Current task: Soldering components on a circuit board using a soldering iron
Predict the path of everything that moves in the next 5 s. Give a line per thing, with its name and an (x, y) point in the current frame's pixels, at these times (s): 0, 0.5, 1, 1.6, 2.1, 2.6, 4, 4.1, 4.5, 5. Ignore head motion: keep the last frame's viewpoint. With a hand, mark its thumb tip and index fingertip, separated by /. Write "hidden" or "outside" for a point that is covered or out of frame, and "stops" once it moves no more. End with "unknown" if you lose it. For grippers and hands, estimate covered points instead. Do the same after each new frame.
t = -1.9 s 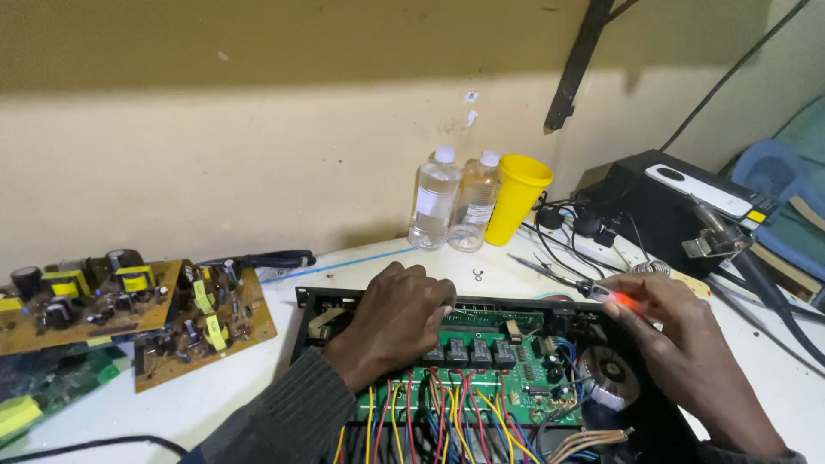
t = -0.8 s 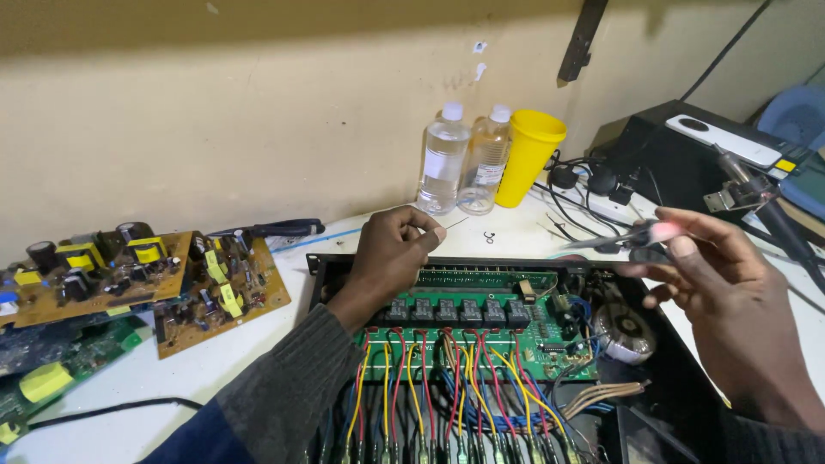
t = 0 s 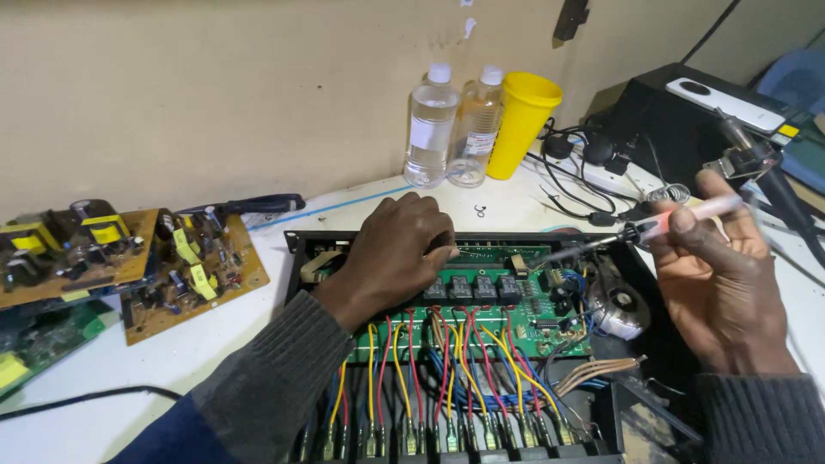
soldering iron with translucent handle and red light: (644, 231) (602, 219) (575, 243) (581, 244) (570, 251) (566, 249) stops
left hand: (454, 253)/(441, 252) (438, 264)/(426, 265) (440, 269)/(435, 264) (447, 269)/(436, 261) (450, 269)/(435, 265) (447, 268)/(434, 276) (448, 268)/(436, 274) (448, 267)/(438, 274) (446, 270)/(434, 277) (444, 270)/(434, 280)
right hand: (675, 221)/(705, 181) (633, 206)/(622, 210) (582, 236)/(595, 236) (584, 236)/(602, 241) (561, 244)/(579, 251) (556, 255)/(564, 245) (558, 244)/(564, 243) (556, 247)/(561, 248) (555, 250)/(561, 250) (550, 255)/(556, 253)

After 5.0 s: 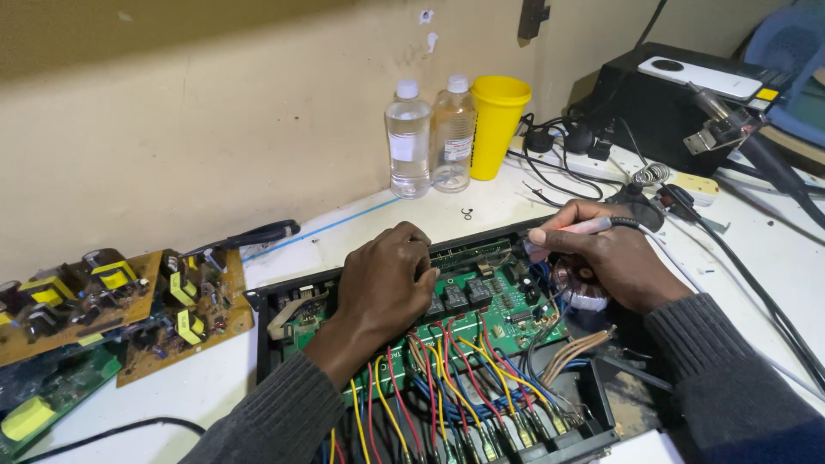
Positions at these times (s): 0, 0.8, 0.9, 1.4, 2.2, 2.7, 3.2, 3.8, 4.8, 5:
right hand: (525, 249)/(532, 247) (530, 243)/(535, 241) (530, 245)/(535, 243) (534, 243)/(539, 240) (529, 242)/(536, 241) (530, 241)/(538, 240) (531, 238)/(540, 239) (533, 235)/(540, 236) (532, 230)/(551, 242) (533, 231)/(552, 241)

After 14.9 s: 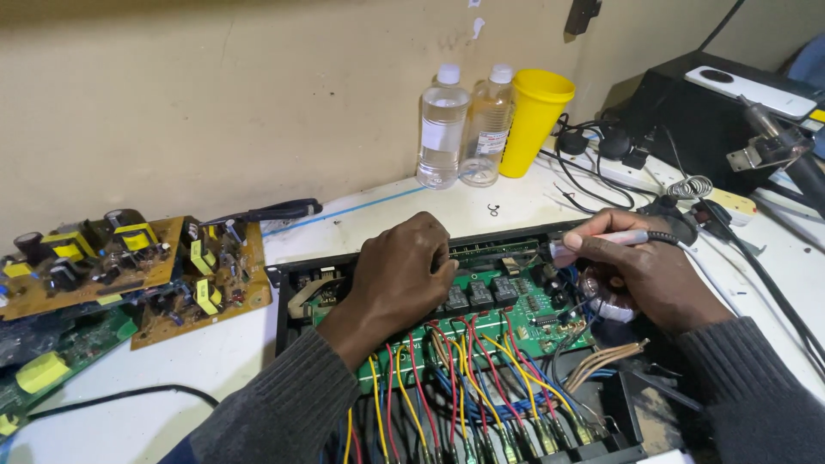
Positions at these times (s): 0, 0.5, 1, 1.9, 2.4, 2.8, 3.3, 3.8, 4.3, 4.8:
right hand: (567, 238)/(576, 249) (565, 234)/(576, 247) (565, 234)/(573, 248) (568, 236)/(578, 248) (568, 236)/(578, 249) (569, 240)/(570, 247) (568, 240)/(567, 246) (569, 241)/(578, 249) (577, 237)/(581, 242) (583, 244)/(583, 249)

